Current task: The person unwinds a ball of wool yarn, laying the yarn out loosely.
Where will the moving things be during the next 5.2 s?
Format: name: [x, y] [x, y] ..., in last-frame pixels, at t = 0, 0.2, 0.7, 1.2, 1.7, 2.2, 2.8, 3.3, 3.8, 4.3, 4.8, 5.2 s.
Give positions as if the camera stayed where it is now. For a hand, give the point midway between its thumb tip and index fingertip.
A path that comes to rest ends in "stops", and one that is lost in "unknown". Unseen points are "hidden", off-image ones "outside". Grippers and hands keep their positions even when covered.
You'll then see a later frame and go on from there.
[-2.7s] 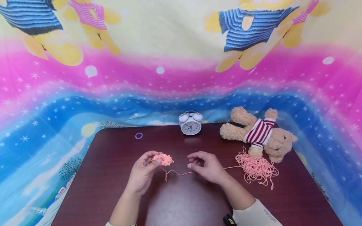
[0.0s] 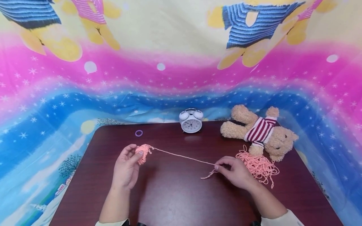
small pink yarn ball: [143, 153] [139, 153] [133, 154] [128, 154] [120, 156] [108, 160] [100, 161] [98, 162] [104, 162] [109, 161] [118, 159] [124, 157]
left hand: [138, 149] [135, 149] [128, 149] [122, 151] [114, 154] [103, 156] [91, 157] [90, 158] [97, 157] [102, 156] [112, 153] [118, 152]
right hand: [213, 167] [221, 165] [241, 162] [260, 159] [275, 158] [286, 161] [290, 161] [288, 161] [274, 161] [266, 159] [263, 154] [259, 153]

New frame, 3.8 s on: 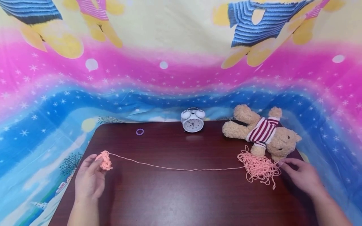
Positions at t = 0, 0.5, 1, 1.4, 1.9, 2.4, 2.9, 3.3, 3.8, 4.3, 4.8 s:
small pink yarn ball: [105, 161] [110, 160] [119, 158] [125, 156] [133, 156] [135, 156] [142, 156] [151, 155] [163, 155] [168, 156] [165, 155]
left hand: [98, 156] [103, 155] [113, 152] [119, 151] [126, 150] [129, 150] [138, 150] [146, 151] [157, 154] stops
right hand: [277, 162] [268, 160] [266, 155] [262, 154] [249, 153] [236, 150] [222, 149] [206, 150] [183, 156] [172, 160] [180, 160]

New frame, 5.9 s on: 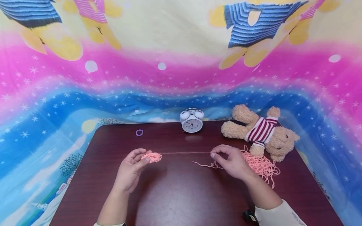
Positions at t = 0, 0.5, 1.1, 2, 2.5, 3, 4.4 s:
small pink yarn ball: [152, 158] [150, 159] [140, 155] [121, 149] [110, 150] [89, 153] [96, 152]
left hand: [145, 155] [141, 155] [131, 153] [114, 151] [104, 152] [84, 156] [90, 155]
right hand: [208, 154] [221, 155] [235, 156] [266, 158] [281, 161] [293, 161] [277, 156]

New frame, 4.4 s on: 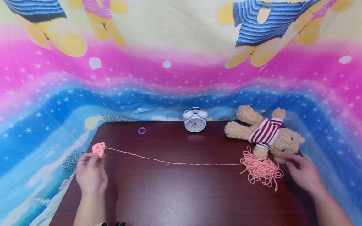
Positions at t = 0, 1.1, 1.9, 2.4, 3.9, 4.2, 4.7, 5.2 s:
small pink yarn ball: [99, 149] [135, 147] [166, 152] [178, 155] [166, 159] [158, 156] [147, 155] [137, 154]
left hand: [93, 152] [130, 148] [163, 155] [173, 156] [158, 155] [151, 153] [139, 152] [128, 150]
right hand: [281, 158] [240, 150] [202, 153] [183, 160] [202, 158] [211, 157] [230, 155] [249, 156]

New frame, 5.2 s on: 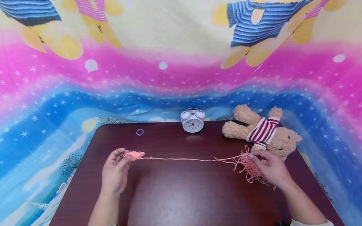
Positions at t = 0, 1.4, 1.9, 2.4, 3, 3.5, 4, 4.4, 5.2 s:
small pink yarn ball: [135, 155] [99, 161] [86, 165] [91, 163] [103, 161] [112, 159] [125, 157] [136, 156] [158, 158]
left hand: [126, 152] [88, 157] [74, 160] [80, 159] [94, 158] [105, 155] [119, 152] [130, 151] [153, 153]
right hand: [246, 155] [298, 158] [305, 158] [287, 159] [266, 159] [259, 157] [237, 154] [222, 154] [189, 158]

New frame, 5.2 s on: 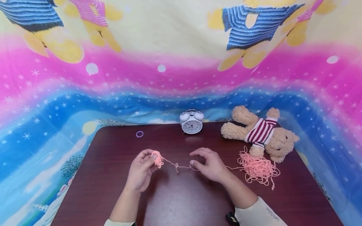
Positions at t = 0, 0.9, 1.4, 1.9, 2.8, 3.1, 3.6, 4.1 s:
small pink yarn ball: [157, 159] [166, 159] [162, 158] [155, 158] [142, 155] [134, 155] [124, 156] [113, 158]
left hand: [152, 154] [162, 154] [157, 155] [149, 155] [134, 152] [127, 151] [118, 152] [107, 155]
right hand: [188, 158] [175, 163] [185, 160] [198, 158] [226, 158] [240, 157] [263, 157] [280, 158]

